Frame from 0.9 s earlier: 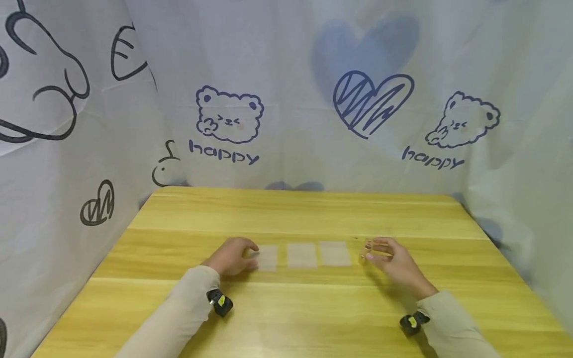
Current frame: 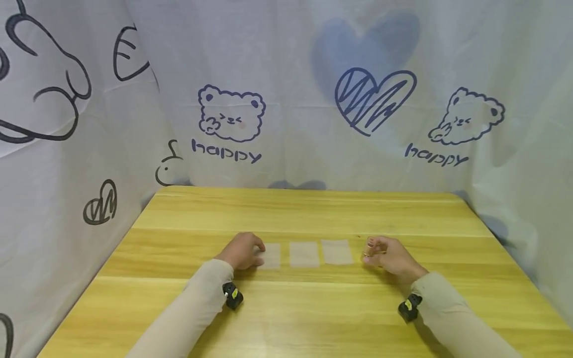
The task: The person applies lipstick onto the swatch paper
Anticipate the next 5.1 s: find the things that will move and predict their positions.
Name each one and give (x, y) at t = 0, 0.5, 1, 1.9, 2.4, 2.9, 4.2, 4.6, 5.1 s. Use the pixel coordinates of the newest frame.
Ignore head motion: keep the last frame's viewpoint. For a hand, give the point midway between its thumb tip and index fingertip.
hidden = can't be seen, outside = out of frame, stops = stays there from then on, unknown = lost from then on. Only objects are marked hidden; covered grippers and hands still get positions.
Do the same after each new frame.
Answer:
red lipstick in silver tube: (367, 253) (366, 250) (362, 247) (350, 240) (339, 247) (329, 251) (314, 257) (314, 257) (318, 255)
clear pinkish lipstick cap: (370, 245) (369, 241) (364, 236) (346, 232) (333, 242) (320, 248) (305, 256) (304, 256) (295, 254)
left hand: (265, 253) (264, 254) (266, 251) (282, 244) (291, 246) (296, 247) (303, 257) (303, 257) (298, 251)
right hand: (358, 246) (356, 248) (353, 242) (342, 240) (333, 246) (323, 248) (311, 254) (311, 256) (317, 252)

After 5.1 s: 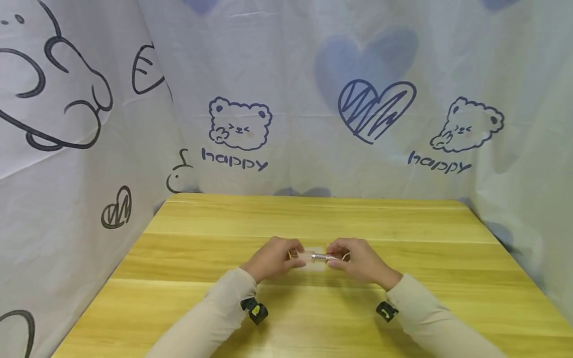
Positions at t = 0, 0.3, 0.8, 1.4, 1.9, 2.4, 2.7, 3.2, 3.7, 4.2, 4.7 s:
red lipstick in silver tube: (323, 258) (325, 258) (330, 254) (335, 249) (336, 249) (335, 249) (335, 250) (333, 249) (330, 245) (325, 244) (324, 244)
clear pinkish lipstick cap: (301, 257) (300, 257) (302, 258) (307, 264) (307, 271) (305, 278) (304, 281) (303, 283) (305, 288) stops
left hand: (303, 254) (301, 254) (300, 257) (303, 266) (305, 274) (304, 280) (303, 282) (304, 285) (313, 256) (317, 237) (315, 232)
right hand: (322, 255) (323, 256) (329, 253) (334, 250) (334, 250) (334, 250) (334, 250) (332, 250) (330, 246) (325, 244) (320, 243)

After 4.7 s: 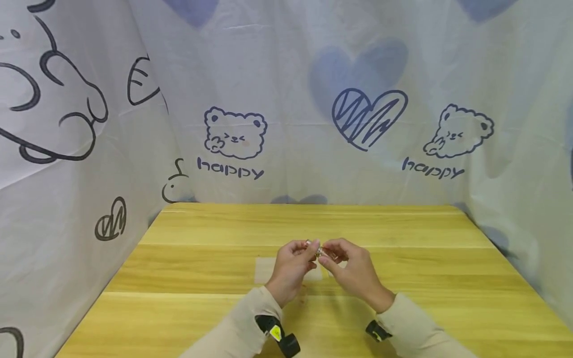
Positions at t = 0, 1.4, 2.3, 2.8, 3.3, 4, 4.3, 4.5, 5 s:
red lipstick in silver tube: (321, 252) (320, 251) (318, 249) (319, 249) (320, 250) (318, 246) (316, 245) (314, 244) (308, 248)
left hand: (312, 239) (312, 238) (310, 237) (310, 237) (311, 238) (306, 240) (297, 239) (288, 240) (274, 261)

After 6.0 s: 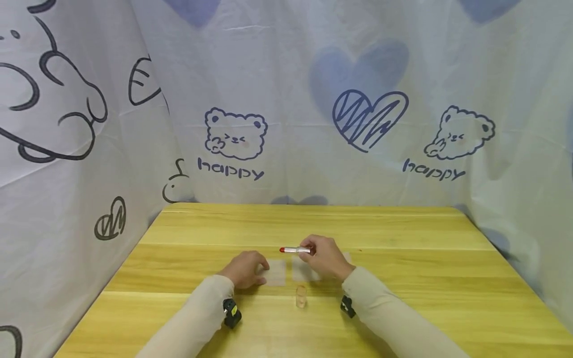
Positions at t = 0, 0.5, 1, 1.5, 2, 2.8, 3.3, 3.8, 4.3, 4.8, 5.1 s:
red lipstick in silver tube: (299, 250) (295, 254) (289, 256) (287, 257) (285, 258) (286, 261) (286, 263) (286, 266) (286, 270) (286, 273) (285, 277)
right hand: (297, 248) (294, 250) (288, 252) (285, 253) (284, 253) (283, 255) (284, 258) (285, 261) (285, 265) (284, 268) (283, 271)

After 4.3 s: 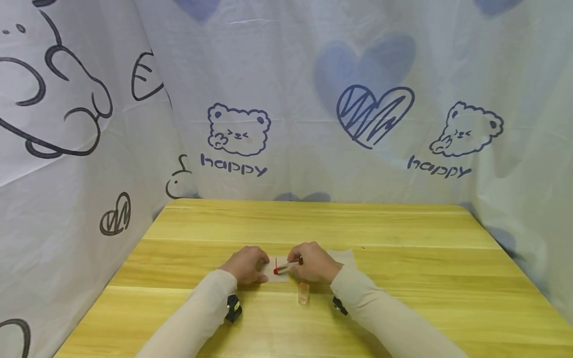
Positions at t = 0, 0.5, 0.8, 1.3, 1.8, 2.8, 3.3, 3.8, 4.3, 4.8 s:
red lipstick in silver tube: (288, 266) (288, 270) (287, 274) (288, 274) (288, 271) (305, 258) (314, 254) (320, 252) stops
left hand: (268, 266) (268, 266) (268, 266) (268, 266) (268, 266) (281, 260) (291, 260) (298, 261) (300, 265) (300, 265)
right hand: (287, 262) (286, 265) (286, 268) (286, 269) (287, 266) (303, 253) (311, 249) (318, 247) stops

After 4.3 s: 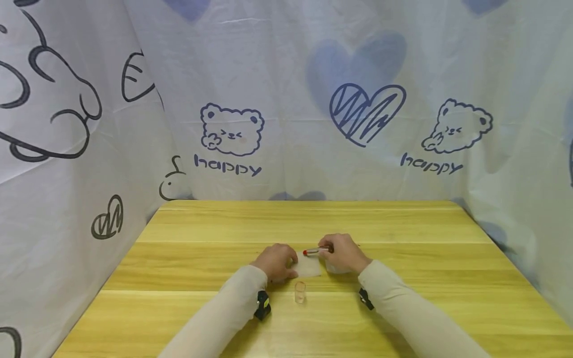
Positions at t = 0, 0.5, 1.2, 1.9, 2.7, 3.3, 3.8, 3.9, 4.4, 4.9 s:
red lipstick in silver tube: (317, 251) (316, 251) (315, 254) (317, 257) (318, 260) (318, 266) (318, 267) (318, 268) (320, 264) (327, 256)
right hand: (315, 246) (314, 248) (313, 249) (315, 251) (315, 255) (316, 261) (316, 262) (316, 262) (319, 258) (326, 250)

